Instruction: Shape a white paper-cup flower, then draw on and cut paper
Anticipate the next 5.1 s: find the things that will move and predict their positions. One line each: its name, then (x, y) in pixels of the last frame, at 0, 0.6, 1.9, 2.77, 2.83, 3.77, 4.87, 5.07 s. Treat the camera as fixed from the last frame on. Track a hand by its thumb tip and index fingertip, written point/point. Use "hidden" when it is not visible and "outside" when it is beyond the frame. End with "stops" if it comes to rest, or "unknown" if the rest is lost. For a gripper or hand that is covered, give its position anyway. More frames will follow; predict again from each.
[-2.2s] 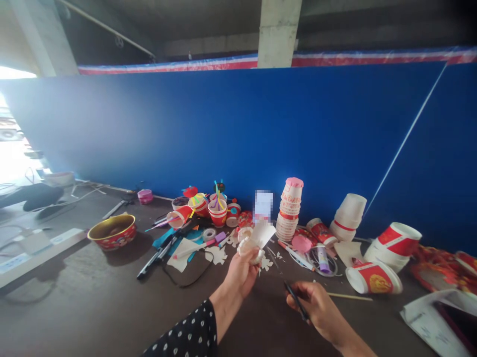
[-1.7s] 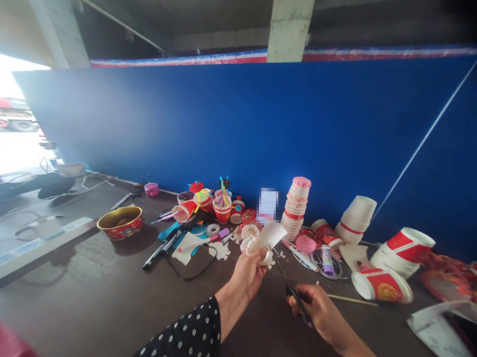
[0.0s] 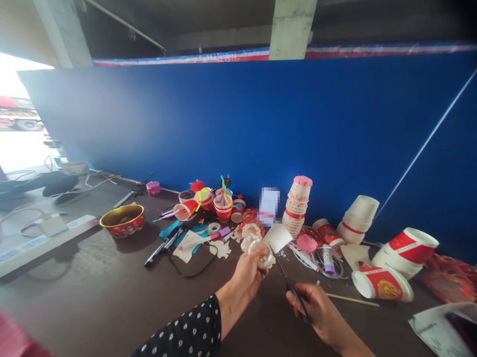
white paper-cup flower: (262, 254) (260, 255) (261, 257) (261, 258) (261, 258) hidden hidden (251, 257)
white paper piece: (277, 238) (278, 239) (283, 247) (285, 253) (286, 254) hidden (283, 257) (283, 257)
black-handled scissors: (287, 282) (288, 282) (288, 283) (286, 283) (286, 283) (287, 284) (311, 278) (314, 279)
right hand: (285, 295)/(300, 311) (288, 295)/(301, 314) (285, 295)/(299, 312) (284, 295)/(294, 312) (284, 294)/(293, 312) (283, 290)/(291, 310) (318, 288)/(321, 290) (323, 289)/(324, 286)

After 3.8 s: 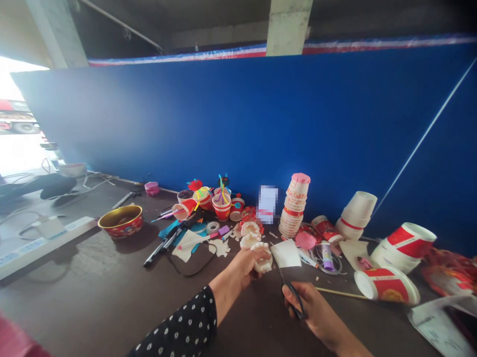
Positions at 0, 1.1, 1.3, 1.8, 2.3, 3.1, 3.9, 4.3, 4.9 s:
white paper-cup flower: hidden hidden (250, 255) (248, 271) (257, 267) (269, 263) (265, 256) stops
white paper piece: hidden (281, 254) (281, 254) (281, 254) (281, 254) (292, 256) (281, 262) (282, 263) (282, 266)
black-handled scissors: (284, 281) (309, 274) (313, 275) (322, 275) stops
right hand: (282, 287)/(290, 306) (316, 285)/(320, 286) (322, 285)/(323, 282) (308, 276)/(302, 265) (282, 282)/(279, 265) (302, 271)/(301, 267) (292, 274)/(295, 271) (289, 277)/(285, 287) (293, 272)/(294, 289)

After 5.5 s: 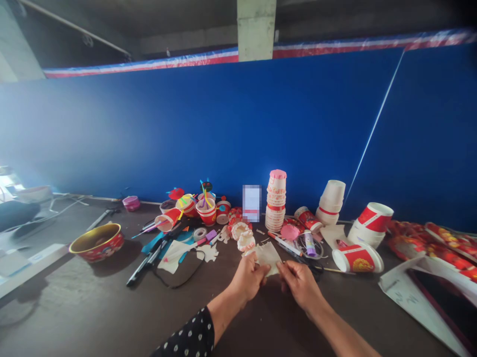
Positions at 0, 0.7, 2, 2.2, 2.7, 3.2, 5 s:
white paper piece: (268, 259) (273, 256) (271, 257) (271, 258) (271, 258) (262, 253) (246, 247)
black-handled scissors: (303, 262) (303, 262) (303, 262) (303, 262) (303, 262) (301, 260) (264, 274)
left hand: (275, 266)/(270, 266) (274, 270)/(271, 285) (268, 271)/(268, 271) (268, 272)/(268, 271) (269, 272)/(268, 271) (266, 265)/(265, 269) (256, 248)/(256, 255)
right hand: (277, 263)/(283, 283) (273, 269)/(277, 281) (275, 268)/(278, 282) (276, 266)/(282, 284) (279, 264)/(286, 283) (297, 257)/(300, 265) (263, 284)/(260, 280)

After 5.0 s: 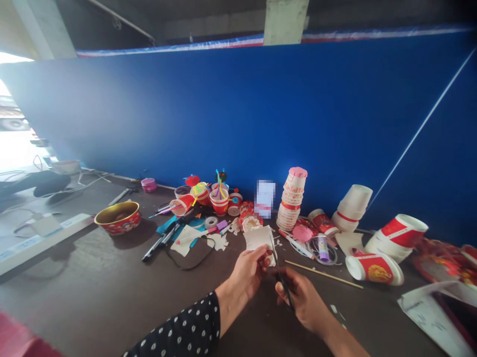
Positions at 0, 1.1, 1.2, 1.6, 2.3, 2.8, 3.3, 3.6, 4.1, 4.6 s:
white paper piece: (259, 242) hidden hidden (259, 241) (266, 245) (264, 245) (264, 244) (266, 247) (267, 250) (278, 259)
black-handled scissors: (279, 273) (280, 272) (280, 272) (279, 272) (282, 267) (282, 268) (283, 267) (286, 265) (307, 264) (313, 268)
right hand: (275, 281)/(270, 277) (273, 283)/(267, 274) (274, 283)/(268, 275) (274, 281)/(269, 279) (277, 278)/(270, 270) (276, 278)/(270, 273) (275, 277)/(270, 274) (280, 271)/(276, 270) (310, 273)/(308, 261) (324, 279)/(317, 258)

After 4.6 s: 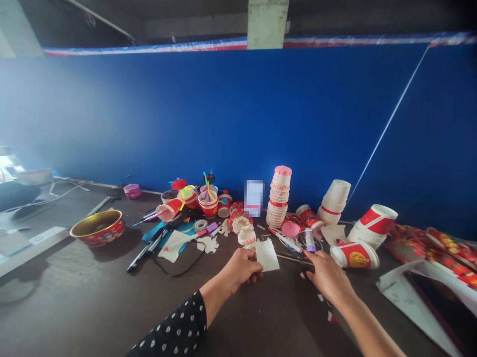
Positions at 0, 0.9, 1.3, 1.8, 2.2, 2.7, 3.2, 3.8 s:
white paper piece: (267, 256) (280, 280) (278, 285) (272, 288) (273, 289) (276, 283) stops
left hand: (260, 270)/(260, 269) (276, 283)/(272, 286) (276, 267)/(274, 275) (275, 269)/(272, 274) (275, 267)/(269, 278) (273, 257)/(270, 271) (275, 262)/(270, 273) (276, 263)/(272, 273)
right hand: (311, 271)/(305, 251) (279, 263)/(277, 267) (277, 265)/(275, 275) (278, 266)/(278, 277) (280, 267)/(278, 276) (282, 261)/(282, 273) stops

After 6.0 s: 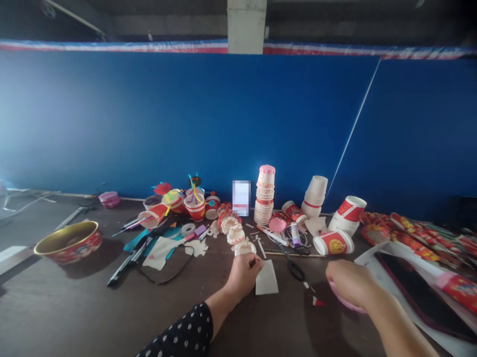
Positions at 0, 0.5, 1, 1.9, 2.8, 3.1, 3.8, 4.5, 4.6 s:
white paper piece: (266, 278) (266, 278) (267, 278) (267, 279) (269, 284) (270, 288) stops
white marker with red cap: (272, 236) (272, 236) (272, 236) (272, 236) (272, 236) (273, 238) (276, 238) (280, 252) (282, 250)
left hand: (263, 261)/(262, 269) (263, 262)/(263, 268) (264, 262)/(264, 269) (264, 263)/(264, 269) (266, 276)/(265, 268) (268, 280)/(266, 274) (264, 262)/(258, 247) (264, 261)/(263, 263) (265, 262)/(263, 260)
right hand: (338, 278)/(340, 287) (283, 221)/(283, 221) (277, 230)/(276, 232) (279, 226)/(275, 222) (285, 243)/(281, 236) (283, 244)/(282, 245) (295, 234)/(295, 238) (274, 249)/(274, 261) (274, 249)/(274, 262)

